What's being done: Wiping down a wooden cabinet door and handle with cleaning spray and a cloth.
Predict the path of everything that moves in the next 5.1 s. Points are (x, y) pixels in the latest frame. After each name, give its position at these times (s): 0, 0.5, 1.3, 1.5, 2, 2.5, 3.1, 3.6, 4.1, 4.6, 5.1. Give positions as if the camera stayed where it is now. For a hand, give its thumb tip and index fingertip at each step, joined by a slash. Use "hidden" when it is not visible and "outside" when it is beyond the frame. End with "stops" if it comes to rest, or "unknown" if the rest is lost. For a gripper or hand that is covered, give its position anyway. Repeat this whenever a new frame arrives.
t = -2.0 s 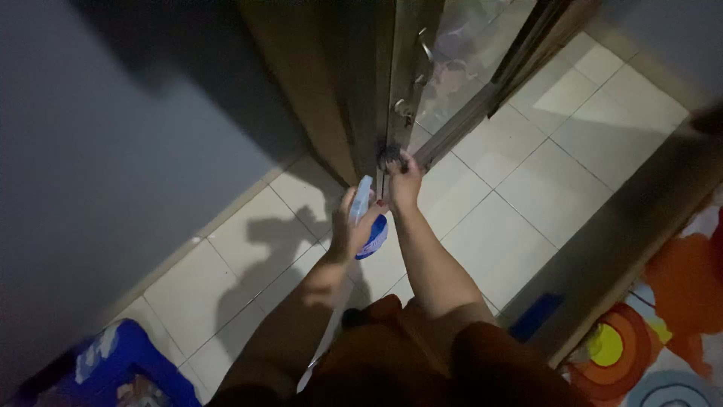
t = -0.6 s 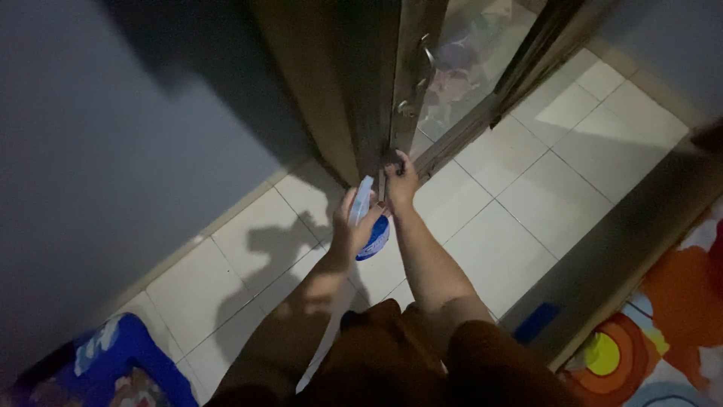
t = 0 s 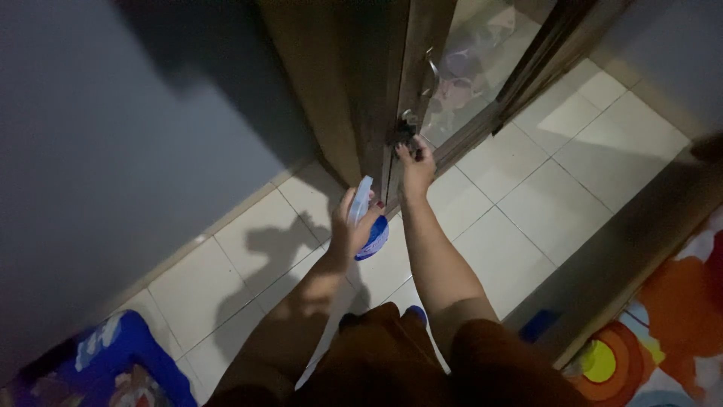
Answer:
blue spray bottle with white trigger: (366, 222) (365, 221) (356, 216) (354, 216) (363, 217) (372, 216) (361, 212) (326, 194) (302, 189) (280, 185) (288, 183)
small dark cloth: (403, 136) (398, 147) (409, 107) (400, 103) (402, 83) (397, 69) (402, 43) (437, 26) (367, 70) (356, 87) (370, 112)
left hand: (381, 205)/(370, 195) (380, 203)/(371, 193) (369, 197)/(358, 186) (368, 197)/(358, 187) (378, 196)/(367, 187) (387, 193)/(372, 182) (377, 188)/(367, 178) (350, 175)/(342, 161) (325, 173)/(320, 157) (303, 169)/(296, 155) (315, 169)/(311, 152)
right hand: (400, 145)/(413, 134) (394, 151)/(404, 143) (407, 114)/(421, 103) (395, 114)/(409, 97) (398, 93)/(410, 72) (402, 84)/(407, 56) (403, 61)/(414, 29) (433, 21)/(444, 18) (370, 96)/(367, 68) (364, 92)/(357, 75) (381, 112)/(376, 100)

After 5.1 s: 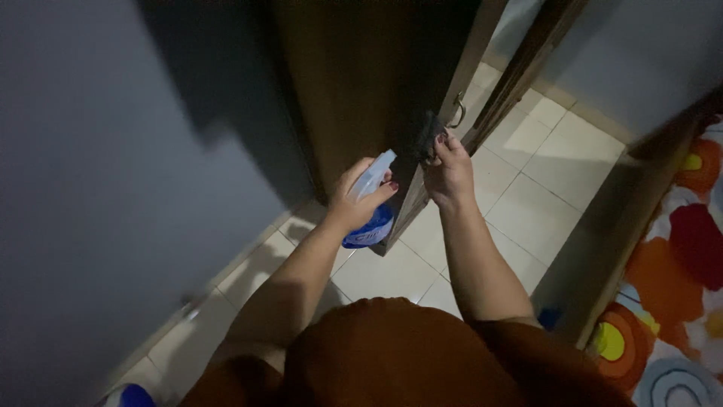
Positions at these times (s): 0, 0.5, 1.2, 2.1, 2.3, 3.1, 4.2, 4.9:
blue spray bottle with white trigger: (369, 203) (388, 204) (357, 171) (323, 166) (327, 169) (335, 167) (332, 165) (323, 165)
small dark cloth: (426, 136) (424, 142) (427, 84) (408, 129) (436, 81) (415, 72) (432, 69) (435, 70)
left hand: (395, 187)/(387, 173) (412, 185)/(409, 175) (385, 158)/(381, 146) (351, 157)/(350, 148) (354, 160)/(354, 151) (362, 157)/(362, 148) (357, 156)/(357, 146) (349, 156)/(350, 147)
right hand: (437, 135)/(431, 126) (439, 145)/(428, 131) (422, 91)/(425, 74) (410, 129)/(411, 122) (427, 83)/(435, 72) (415, 74)/(420, 59) (428, 76)/(430, 65) (430, 68)/(438, 62)

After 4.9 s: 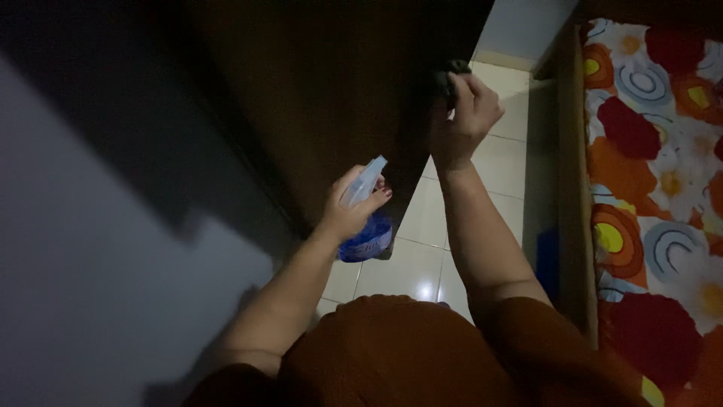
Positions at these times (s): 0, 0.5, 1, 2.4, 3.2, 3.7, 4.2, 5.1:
blue spray bottle with white trigger: (365, 213) (356, 217) (365, 215) (384, 188) (376, 181) (374, 179) (376, 174) (377, 169)
small dark cloth: (448, 83) (407, 119) (442, 112) (446, 30) (460, 3) (419, 92) (451, 1) outside
left hand: (388, 193)/(383, 184) (380, 201)/(374, 190) (390, 198)/(383, 188) (408, 168)/(399, 158) (402, 162)/(395, 153) (398, 161)/(392, 150) (402, 156)/(394, 148) (401, 150)/(395, 141)
right hand: (442, 82)/(449, 74) (408, 125)/(403, 115) (436, 119)/(442, 108) (445, 31)/(440, 18) (456, 7)/outside (425, 90)/(417, 81) (457, 8)/outside outside

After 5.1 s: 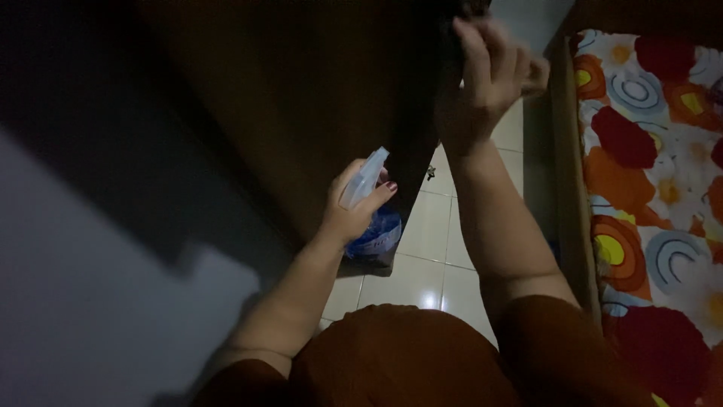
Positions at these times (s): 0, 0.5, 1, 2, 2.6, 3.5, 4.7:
small dark cloth: (461, 25) (394, 93) (453, 50) (446, 71) (416, 133) (397, 115) (406, 153)
right hand: (454, 42)/(458, 21) (412, 98)/(397, 93) (443, 60)/(447, 50) (436, 77)/(444, 69) (409, 137)/(414, 130) (402, 126)/(392, 117) (413, 160)/(411, 151)

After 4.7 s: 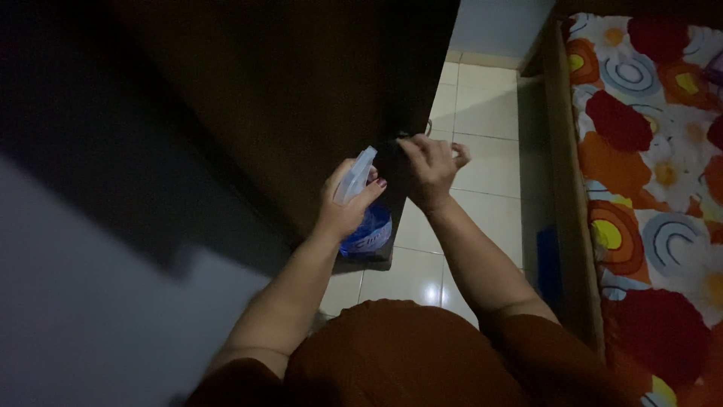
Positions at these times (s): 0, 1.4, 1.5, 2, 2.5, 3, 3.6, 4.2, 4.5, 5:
blue spray bottle with white trigger: (361, 203) (364, 213) (366, 214) (375, 232) (368, 235) (361, 237) (354, 226) (353, 218) (355, 217) (354, 208)
small dark cloth: (395, 145) (394, 127) (385, 141) (412, 148) (382, 167) (411, 145) (400, 171) (381, 118) (403, 144) (399, 90)
left hand: (383, 184)/(374, 175) (384, 192)/(375, 185) (386, 193)/(377, 186) (391, 208)/(382, 201) (386, 214)/(378, 204) (382, 215)/(375, 209) (375, 206)/(368, 197) (373, 199)/(366, 190) (376, 198)/(369, 187) (376, 188)/(369, 179)
right hand: (402, 151)/(400, 141) (395, 132)/(393, 125) (386, 148)/(379, 141) (418, 158)/(409, 154) (379, 181)/(373, 171) (413, 152)/(407, 148) (405, 181)/(398, 173) (383, 130)/(374, 124) (404, 150)/(402, 140) (398, 92)/(399, 80)

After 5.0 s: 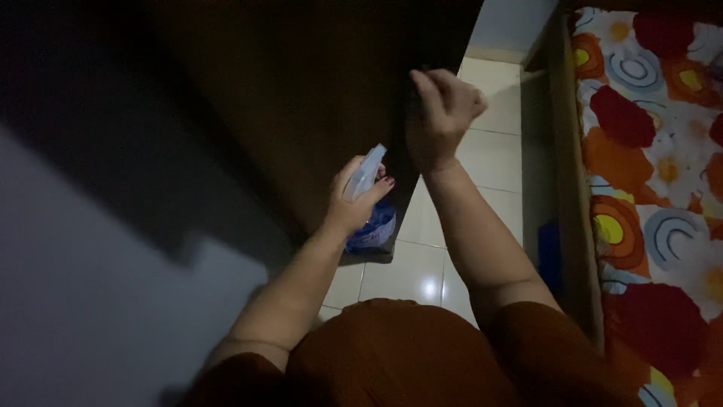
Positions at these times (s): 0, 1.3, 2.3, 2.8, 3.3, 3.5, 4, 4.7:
blue spray bottle with white trigger: (368, 201) (374, 202) (374, 195) (376, 200) (375, 214) (379, 213) (410, 199) (439, 196)
small dark cloth: (419, 81) (400, 107) (404, 117) (422, 67) (410, 157) (442, 118) (467, 71) (467, 39)
left hand: (391, 182)/(383, 172) (395, 181)/(388, 172) (396, 175)/(388, 167) (397, 181)/(388, 172) (397, 195)/(387, 186) (402, 195)/(396, 187) (430, 178)/(421, 169) (457, 174)/(447, 166)
right hand: (418, 83)/(420, 72) (400, 120)/(396, 109) (401, 135)/(399, 123) (422, 71)/(424, 61) (417, 164)/(411, 159) (436, 129)/(444, 119) (464, 80)/(471, 57) (464, 44)/(471, 22)

